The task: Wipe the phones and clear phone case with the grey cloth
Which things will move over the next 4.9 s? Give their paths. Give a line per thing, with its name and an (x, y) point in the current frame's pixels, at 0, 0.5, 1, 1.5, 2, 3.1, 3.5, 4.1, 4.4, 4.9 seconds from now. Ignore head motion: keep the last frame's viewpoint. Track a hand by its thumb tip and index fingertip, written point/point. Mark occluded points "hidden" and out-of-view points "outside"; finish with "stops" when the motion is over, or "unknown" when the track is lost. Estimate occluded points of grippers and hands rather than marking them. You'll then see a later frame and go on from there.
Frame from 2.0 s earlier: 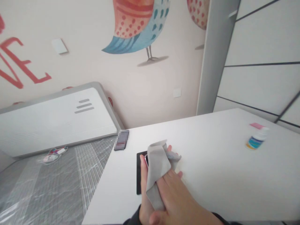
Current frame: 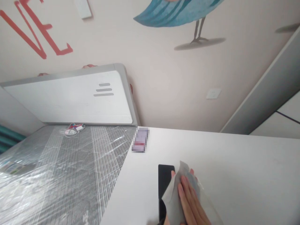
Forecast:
grey cloth: (178, 194) (199, 189) (197, 199) (198, 223) (200, 195) hidden hidden outside outside outside
black phone with pink edges: hidden hidden hidden (188, 195) hidden outside outside (251, 209) (249, 212) (246, 207)
clear phone case: hidden hidden hidden hidden hidden (204, 198) (204, 198) (204, 198) (209, 208) (204, 223)
right hand: (176, 211)/(179, 184) (182, 216)/(190, 182) outside/(177, 193) outside/(179, 208) outside/(180, 204) unknown

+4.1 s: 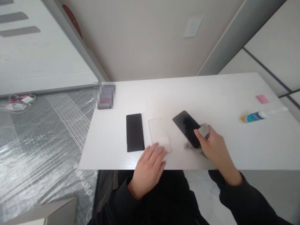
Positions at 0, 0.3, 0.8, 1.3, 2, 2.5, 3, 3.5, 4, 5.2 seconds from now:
grey cloth: (202, 136) (205, 137) (252, 132) (153, 149) (150, 153) (152, 154) (160, 143) (161, 149) (148, 164) (156, 158)
clear phone case: (159, 134) (154, 135) (153, 145) (151, 150) (156, 149) (156, 149) (152, 151) (151, 155) (156, 153) hidden
left hand: (165, 163)/(169, 153) (160, 163)/(161, 153) (154, 163)/(150, 162) (147, 167)/(136, 149) (153, 167)/(136, 146) (152, 166)/(137, 146) (149, 166)/(137, 146) (149, 168)/(140, 147) (144, 173)/(140, 147) (150, 171)/(161, 163)
right hand: (195, 130)/(200, 134) (207, 132)/(203, 133) (244, 136)/(239, 127) (148, 187)/(147, 152) (145, 188)/(146, 151) (148, 185)/(147, 152) (148, 179)/(149, 148) (158, 174)/(154, 154) (163, 190)/(148, 171) (171, 148)/(161, 144)

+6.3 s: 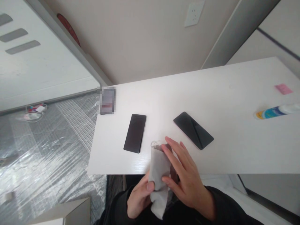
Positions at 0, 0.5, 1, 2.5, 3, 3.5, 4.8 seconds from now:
grey cloth: (160, 178) (160, 173) (160, 169) (174, 170) (130, 153) (156, 168) (172, 166)
clear phone case: (160, 164) hidden hidden (180, 157) (197, 146) (177, 162) (190, 166)

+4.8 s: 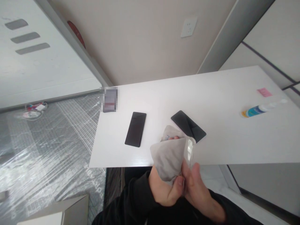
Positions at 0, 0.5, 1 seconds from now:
grey cloth: (169, 156) (180, 166) (165, 146)
clear phone case: (184, 153) (187, 144) (179, 155)
left hand: (184, 186)/(188, 160) (186, 183)/(188, 157) (177, 171)/(184, 154)
right hand: (198, 153)/(165, 147) (198, 154)/(168, 148) (183, 158)/(162, 147)

